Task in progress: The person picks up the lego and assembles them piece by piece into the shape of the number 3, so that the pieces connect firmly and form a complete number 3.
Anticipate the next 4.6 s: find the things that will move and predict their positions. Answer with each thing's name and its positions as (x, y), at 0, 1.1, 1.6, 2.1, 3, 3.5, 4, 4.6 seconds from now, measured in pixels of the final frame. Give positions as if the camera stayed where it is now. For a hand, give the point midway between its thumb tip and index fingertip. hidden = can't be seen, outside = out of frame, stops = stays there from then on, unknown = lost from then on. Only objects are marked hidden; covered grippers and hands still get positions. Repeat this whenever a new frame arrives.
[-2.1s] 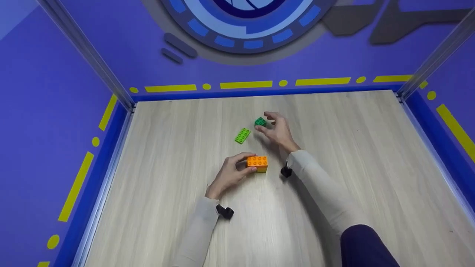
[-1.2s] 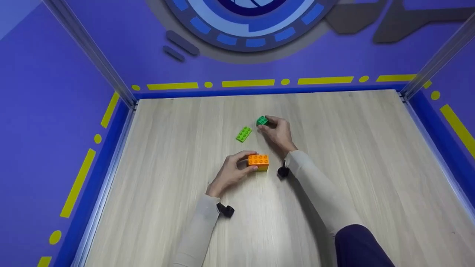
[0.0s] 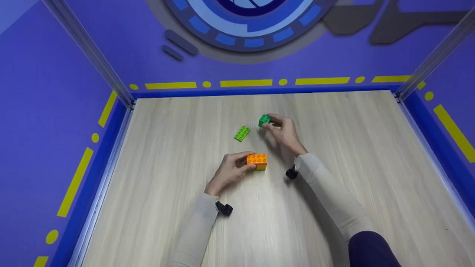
dark green square brick: (264, 120) (262, 122) (261, 124) (262, 128) (262, 138) (262, 143) (262, 148) (262, 152)
right hand: (267, 122) (266, 123) (265, 125) (265, 130) (264, 139) (264, 145) (264, 150) (264, 154)

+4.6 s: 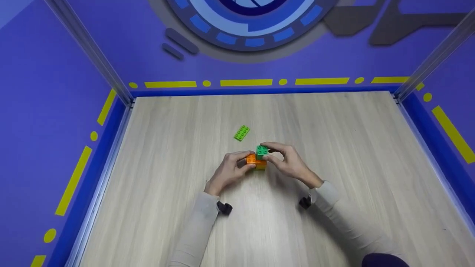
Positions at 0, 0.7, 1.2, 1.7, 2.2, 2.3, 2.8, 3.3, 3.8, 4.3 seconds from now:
left hand: (259, 163) (259, 163) (259, 162) (258, 162) (259, 162) (259, 162) (258, 163) (257, 162) (257, 161) (251, 152)

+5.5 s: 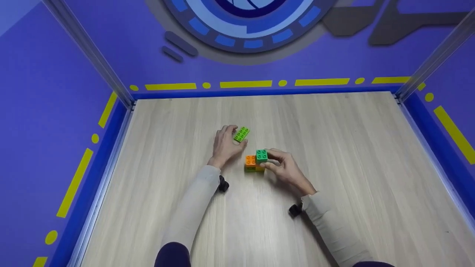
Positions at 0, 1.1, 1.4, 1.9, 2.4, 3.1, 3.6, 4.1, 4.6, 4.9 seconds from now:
lime green flat lego plate: (241, 134) (242, 134) (242, 133) (241, 132) (242, 133) (244, 137) (237, 135) (239, 139) (246, 145) (248, 148)
left hand: (245, 137) (247, 135) (247, 135) (246, 135) (248, 136) (251, 139) (245, 138) (247, 142) (253, 149) (257, 153)

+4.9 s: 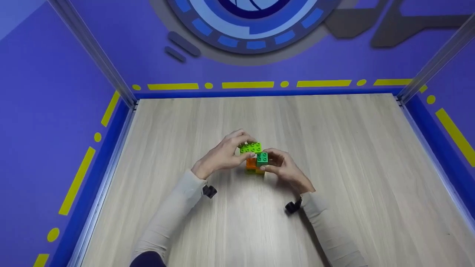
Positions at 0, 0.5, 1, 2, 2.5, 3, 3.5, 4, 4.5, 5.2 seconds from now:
lime green flat lego plate: (250, 148) (254, 151) (257, 153) stops
left hand: (259, 153) (262, 156) (264, 158) (265, 159) (265, 160) (266, 161) (265, 161) (265, 160) (260, 160) (254, 166)

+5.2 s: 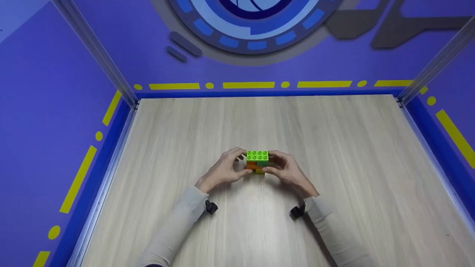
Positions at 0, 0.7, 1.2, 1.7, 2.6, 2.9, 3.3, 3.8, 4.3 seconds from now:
dark green square brick: (263, 163) (264, 159) (266, 147) (269, 140) (269, 130) stops
lime green flat lego plate: (258, 156) (259, 151) (261, 138) (264, 132) (263, 123) (263, 123) (263, 124) stops
orange, yellow and lime brick stack: (255, 168) (256, 166) (260, 159) (263, 155) (266, 144) stops
left hand: (254, 166) (253, 163) (256, 155) (260, 151) (262, 141) stops
right hand: (265, 165) (267, 161) (270, 154) (273, 148) (274, 138) (273, 137) (273, 138) stops

